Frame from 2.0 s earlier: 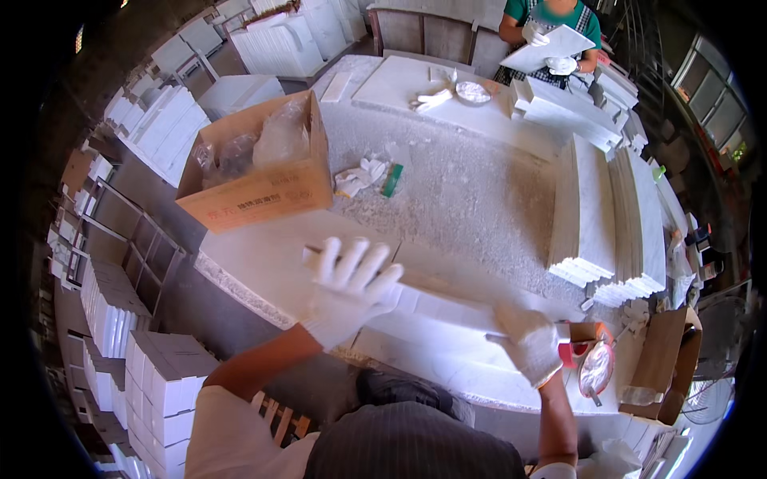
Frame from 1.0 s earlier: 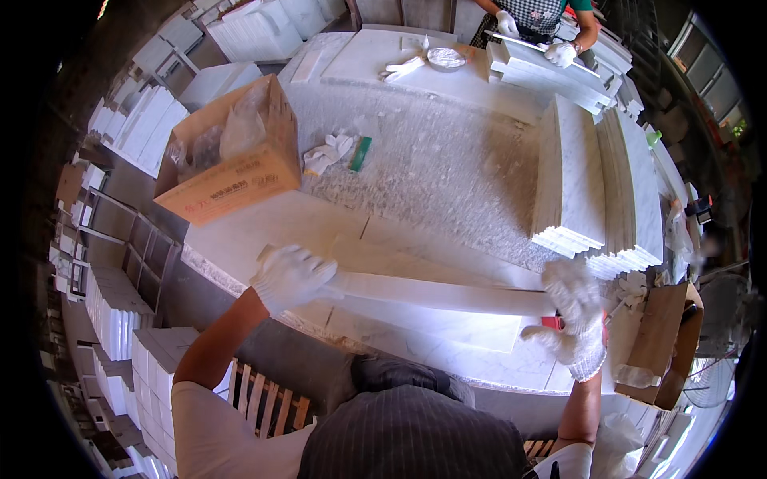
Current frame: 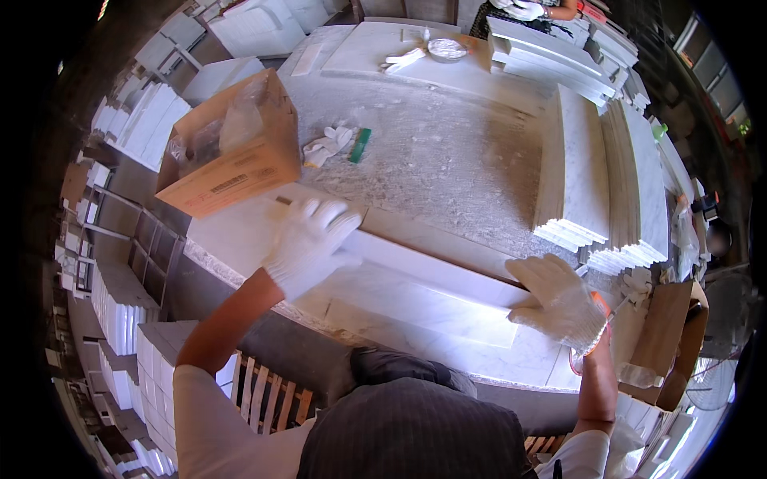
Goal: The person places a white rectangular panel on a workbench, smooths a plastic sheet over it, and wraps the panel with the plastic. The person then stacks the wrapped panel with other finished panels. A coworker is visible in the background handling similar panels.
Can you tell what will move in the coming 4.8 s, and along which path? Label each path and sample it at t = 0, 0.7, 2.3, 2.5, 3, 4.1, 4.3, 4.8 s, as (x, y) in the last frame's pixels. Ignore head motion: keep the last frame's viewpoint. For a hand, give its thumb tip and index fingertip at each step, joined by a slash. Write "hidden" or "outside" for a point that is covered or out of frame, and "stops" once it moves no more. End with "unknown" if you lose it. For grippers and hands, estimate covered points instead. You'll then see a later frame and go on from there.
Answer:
long white cardboard box: (425, 266) (440, 250) (432, 280) (433, 280) (414, 266) (367, 170) stops
stack of white marble tiles: (419, 299) (419, 299) (419, 299) (419, 299) (419, 299) (419, 299) (423, 283) (423, 285)
left hand: (352, 260)/(355, 221) (374, 241)/(393, 233) (408, 277)/(403, 258) (408, 280)/(404, 259) (360, 269)/(375, 222) (347, 259)/(334, 236) (350, 239)/(336, 225) (391, 241)/(376, 232)
right hand: (516, 316)/(516, 266) (528, 301)/(508, 280) (526, 376)/(524, 324) (555, 354)/(578, 297) (527, 328)/(539, 306) (524, 323)/(543, 308) (522, 325)/(540, 315) (513, 318)/(515, 320)

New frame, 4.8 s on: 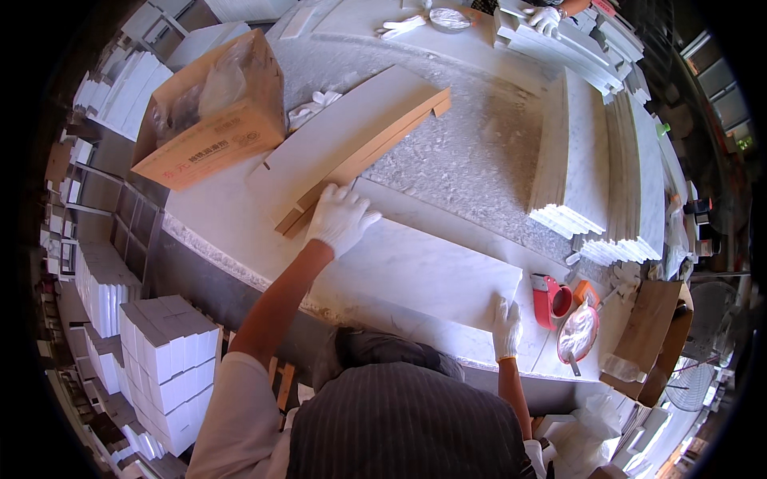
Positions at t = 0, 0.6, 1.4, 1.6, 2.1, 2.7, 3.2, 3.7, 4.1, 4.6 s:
stack of white marble tiles: (416, 268) (417, 269) (402, 295) (401, 294) (407, 291) (399, 272) (416, 281) (430, 268) (429, 283) (426, 287)
left hand: (378, 216)/(362, 205) (388, 208)/(357, 218) (299, 322)/(294, 318) (316, 327)/(330, 322) (311, 320)/(324, 319) (291, 277)/(303, 292) (336, 247)/(326, 261) (319, 218)/(329, 226) (326, 215)/(321, 220) (314, 206)/(329, 192)
right hand: (502, 301)/(503, 302) (503, 298)/(504, 298) (500, 257)/(505, 251) (499, 257)/(499, 251) (502, 259)/(504, 251) (495, 273)/(487, 276) (522, 322)/(507, 332) (543, 296)/(516, 312) (543, 308)/(551, 290) (555, 305)/(554, 282)

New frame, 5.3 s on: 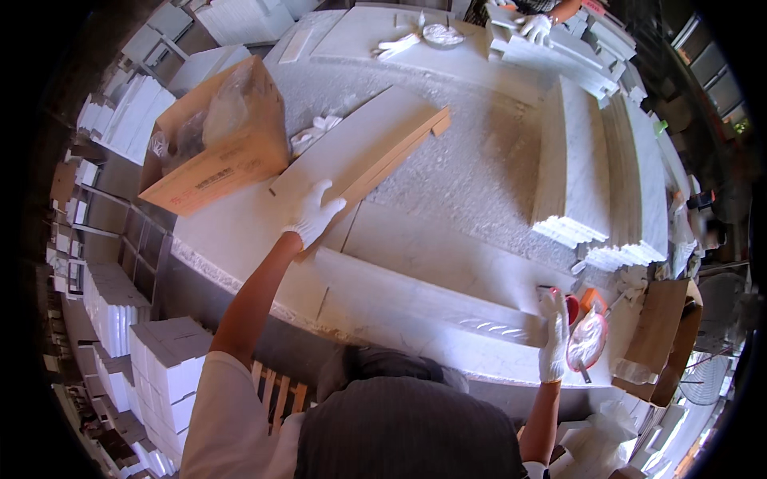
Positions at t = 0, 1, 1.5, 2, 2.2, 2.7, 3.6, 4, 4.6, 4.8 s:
long white cardboard box: (356, 153) (497, 147) (511, 136) (500, 131) (483, 152) (448, 157) (417, 294) (420, 319) (426, 309) (429, 301)
left hand: (342, 201)/(330, 181) (436, 186)/(445, 166) (431, 192)/(461, 187) (357, 150)/(363, 147) (333, 164)/(343, 165) (304, 198)/(308, 196) unknown
right hand: (559, 315)/(558, 294) (609, 214)/(555, 166) (631, 266)/(625, 245) (596, 308)/(602, 286) (552, 329)/(565, 302) (532, 310)/(535, 291) (569, 337)/(562, 321) (577, 341)/(570, 326) (584, 324)/(574, 308) (585, 323)/(575, 308)

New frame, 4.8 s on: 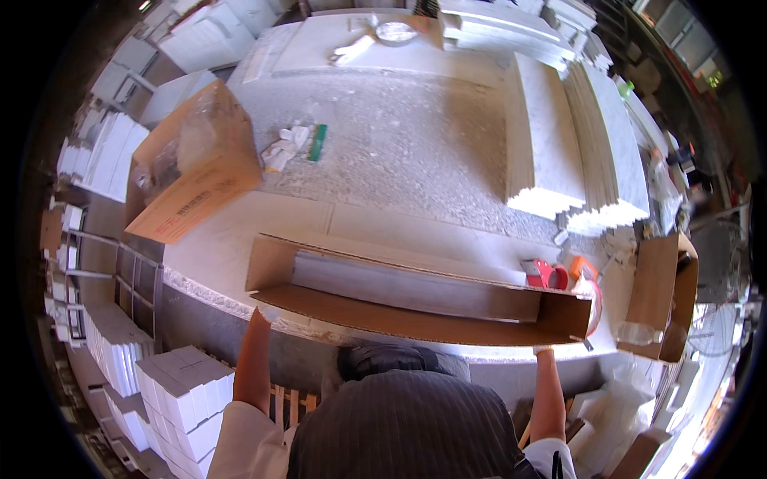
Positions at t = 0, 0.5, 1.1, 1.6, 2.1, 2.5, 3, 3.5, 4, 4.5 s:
long white cardboard box: (416, 293) (414, 290) (417, 290) (415, 290) (428, 284) (433, 288) (431, 284) (420, 282) (411, 294) (415, 287)
left hand: (289, 273)/(286, 257) (292, 267)/(292, 254) (291, 258)/(292, 242) (295, 260)/(286, 254) (320, 257)/(315, 264) (379, 274)/(375, 270) (377, 271)/(382, 265) (394, 255)/(386, 233) (339, 249)/(332, 228) (320, 240)/(311, 225)
right hand: (574, 291)/(561, 278) (586, 287)/(573, 278) (554, 304)/(550, 281) (541, 302)/(539, 280) (524, 291)/(529, 281) (530, 299)/(533, 283) (517, 319)/(532, 291) (437, 326)/(453, 266) (483, 328)/(501, 269) (488, 325)/(507, 276)

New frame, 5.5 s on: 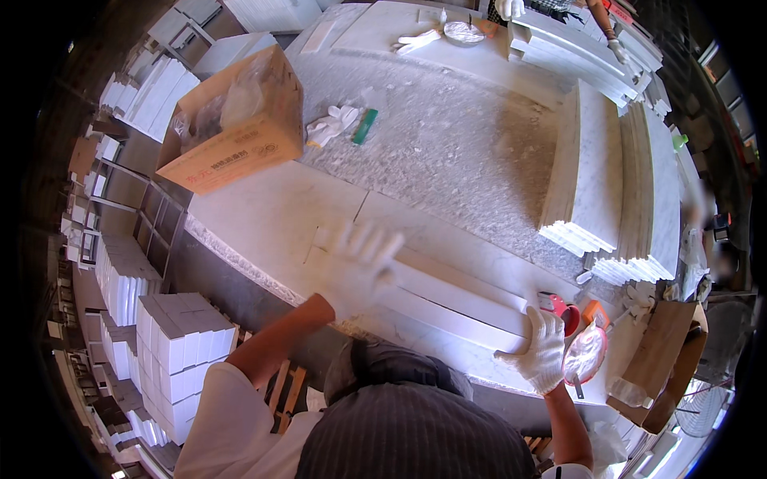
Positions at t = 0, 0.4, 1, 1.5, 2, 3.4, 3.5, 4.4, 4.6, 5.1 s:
long white cardboard box: (437, 296) (453, 301) (437, 297) (428, 299) (419, 294) (390, 274) (390, 274) (408, 295) (405, 300) (401, 303)
red tape dispenser: (561, 314) (561, 314) (559, 312) (579, 301) (506, 293) (432, 313) (430, 313) (413, 297) (409, 295) (404, 295)
left hand: (394, 280)/(391, 236) (402, 314)/(409, 252) (402, 310)/(415, 252) (405, 310)/(419, 251) (402, 309)/(415, 252) (392, 275)/(401, 282) (382, 269)/(392, 275) (329, 237)/(336, 229) (320, 239)/(333, 232) (325, 272)/(312, 223)
right hand: (501, 355)/(534, 309) (509, 350)/(545, 306) (556, 322)/(562, 318) (591, 302)/(584, 296) (520, 331)/(507, 276) (439, 345)/(441, 321) (439, 345)/(440, 320) (415, 317)/(419, 294) (414, 315)/(416, 291) (410, 314)/(410, 282)

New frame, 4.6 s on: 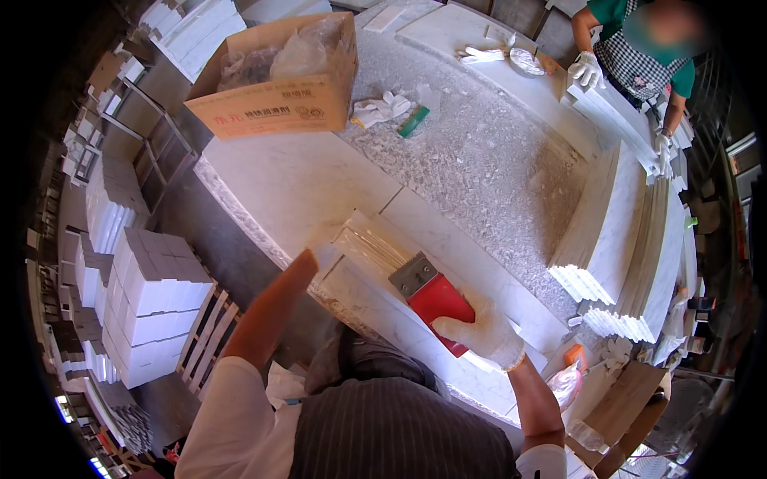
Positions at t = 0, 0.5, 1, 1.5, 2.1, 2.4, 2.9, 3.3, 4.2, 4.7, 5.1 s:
long white cardboard box: (407, 302) (413, 306) (452, 301) (457, 314) (457, 317) (456, 313) (469, 317) (434, 303) (426, 293) (430, 289) (429, 281)
red tape dispenser: (434, 302) (431, 301) (463, 328) (565, 409) (545, 377) (550, 353) (558, 337) stops
left hand: (339, 221)/(353, 217) (344, 256)/(346, 204) (372, 275)/(400, 227) (494, 382)/(526, 346) (520, 380)/(518, 379) (518, 383)/(516, 375) (468, 292)/(475, 265) (357, 185)/(361, 196) (378, 247)/(369, 264) (368, 247)/(363, 242) (356, 219)/(357, 192)
right hand: (439, 323)/(441, 300) (438, 322)/(439, 290) (477, 351)/(477, 328) (564, 418)/(566, 409) (532, 383)/(542, 384) (541, 361)/(546, 365) (551, 352)/(547, 333) (523, 351)/(522, 340) (515, 338)/(518, 322) (531, 306)/(537, 291) (536, 297)/(543, 283)

